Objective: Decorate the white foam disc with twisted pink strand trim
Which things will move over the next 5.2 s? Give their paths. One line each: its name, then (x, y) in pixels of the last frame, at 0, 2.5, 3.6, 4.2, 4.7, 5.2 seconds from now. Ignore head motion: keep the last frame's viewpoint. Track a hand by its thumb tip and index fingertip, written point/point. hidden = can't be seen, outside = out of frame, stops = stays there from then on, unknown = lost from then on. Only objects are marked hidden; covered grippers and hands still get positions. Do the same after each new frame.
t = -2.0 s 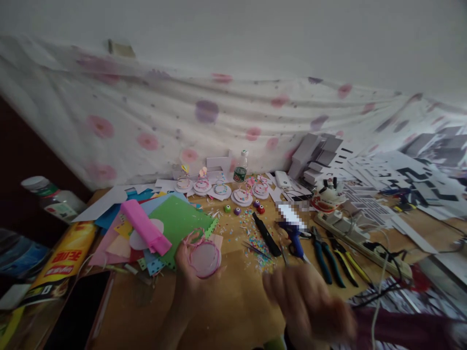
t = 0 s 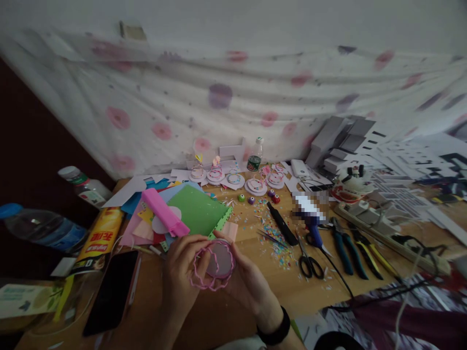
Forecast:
white foam disc with pink twisted trim: (219, 262) (225, 268) (226, 270) (226, 270) (226, 275) (229, 272)
left hand: (204, 248)/(209, 244) (222, 248)/(229, 247) (224, 251)/(227, 252) (224, 252)/(228, 251) (224, 255)/(229, 255) (224, 256)/(229, 247)
right hand: (232, 245)/(219, 236) (235, 249)/(214, 255) (236, 251)/(213, 257) (232, 248)/(212, 257) (234, 252)/(210, 261) (237, 251)/(214, 258)

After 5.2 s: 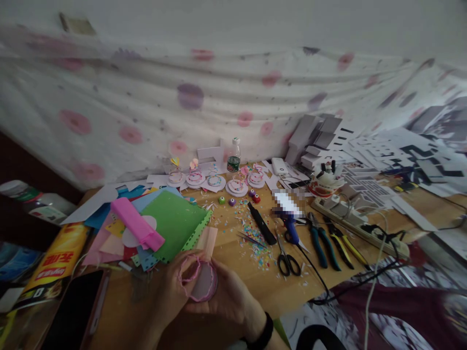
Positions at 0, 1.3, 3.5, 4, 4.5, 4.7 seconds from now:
white foam disc with pink twisted trim: (201, 282) (199, 290) hidden (204, 288) (215, 272) (212, 269)
right hand: (209, 259)/(187, 269) (207, 264)/(182, 278) unknown

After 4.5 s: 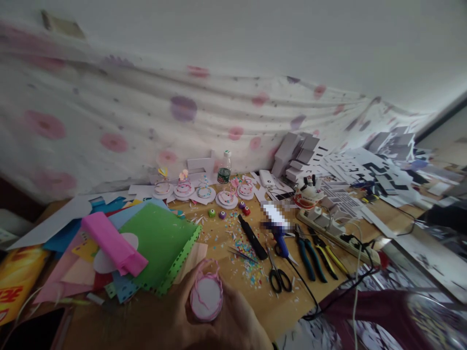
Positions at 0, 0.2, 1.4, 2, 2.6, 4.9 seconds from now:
white foam disc with pink twisted trim: (207, 297) (202, 294) (173, 306) (216, 289) (210, 278) (171, 323)
small green craft punch: (212, 213) (212, 213) (224, 254) (249, 298) (248, 307) (242, 259)
purple paper strip: (243, 255) (243, 255) (243, 255) (243, 255) (243, 255) (224, 246)
left hand: (211, 313)/(204, 261) (206, 313)/(200, 261) (184, 312)/(168, 278) (219, 298)/(207, 266) (214, 282)/(200, 261) (173, 336)/(165, 294)
right hand: (214, 272)/(191, 285) (214, 269)/(186, 289) (224, 244)/(222, 245) (233, 291)/(238, 302) (236, 300)/(237, 310) (233, 253)/(236, 264)

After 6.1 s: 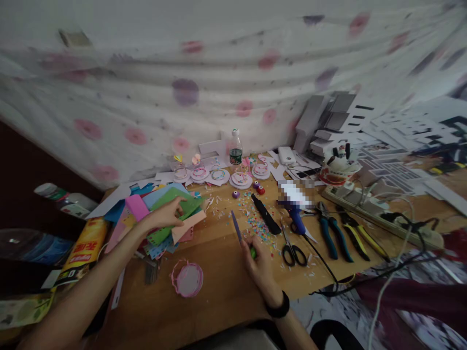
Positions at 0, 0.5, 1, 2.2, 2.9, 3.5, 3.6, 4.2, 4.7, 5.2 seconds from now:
small green craft punch: (253, 253) (253, 251) (251, 252) (255, 253) (262, 252) (284, 256) (286, 257) stops
purple paper strip: (236, 227) (236, 226) (235, 228) (239, 225) (250, 223) (281, 224) (282, 225) (288, 223) (287, 225) (284, 223)
green paper sheet with punched edge: (175, 206) (175, 206) (173, 206) hidden (177, 219) stops
folded bright pink paper: (137, 208) (143, 216) (140, 215) hidden (138, 219) stops
peach paper sheet: (188, 226) (207, 236) (196, 235) hidden (197, 247) stops
left hand: (181, 222)/(186, 202) (192, 233)/(195, 224) (184, 230)/(181, 236) unknown
right hand: (244, 241)/(244, 251) (243, 242)/(245, 251) (243, 242)/(245, 252) (245, 241)/(246, 251) (254, 240)/(253, 248) (278, 243)/(274, 253) (279, 244)/(276, 253) stops

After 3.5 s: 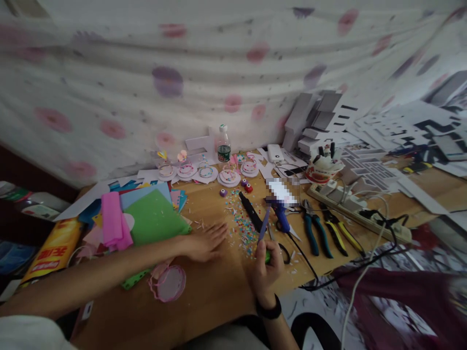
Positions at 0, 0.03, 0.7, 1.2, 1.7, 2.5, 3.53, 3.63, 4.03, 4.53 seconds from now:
small green craft punch: (267, 256) (269, 257) (274, 255) (274, 255) (272, 256) (277, 255) (285, 258) stops
purple paper strip: (265, 224) (266, 225) (273, 222) (270, 224) (268, 223) (276, 223) (287, 227) stops
left hand: (225, 256)/(230, 233) (225, 261)/(231, 237) (229, 289)/(241, 251) (233, 240)/(236, 215) (228, 244)/(233, 223) (231, 270)/(242, 244) (248, 293)/(264, 266) (244, 293)/(258, 264) (242, 289)/(248, 256) (247, 298)/(259, 268)
right hand: (262, 243)/(258, 253) (263, 244)/(260, 253) (268, 242)/(264, 250) (268, 242)/(263, 250) (264, 242)/(261, 249) (271, 242)/(267, 251) unknown

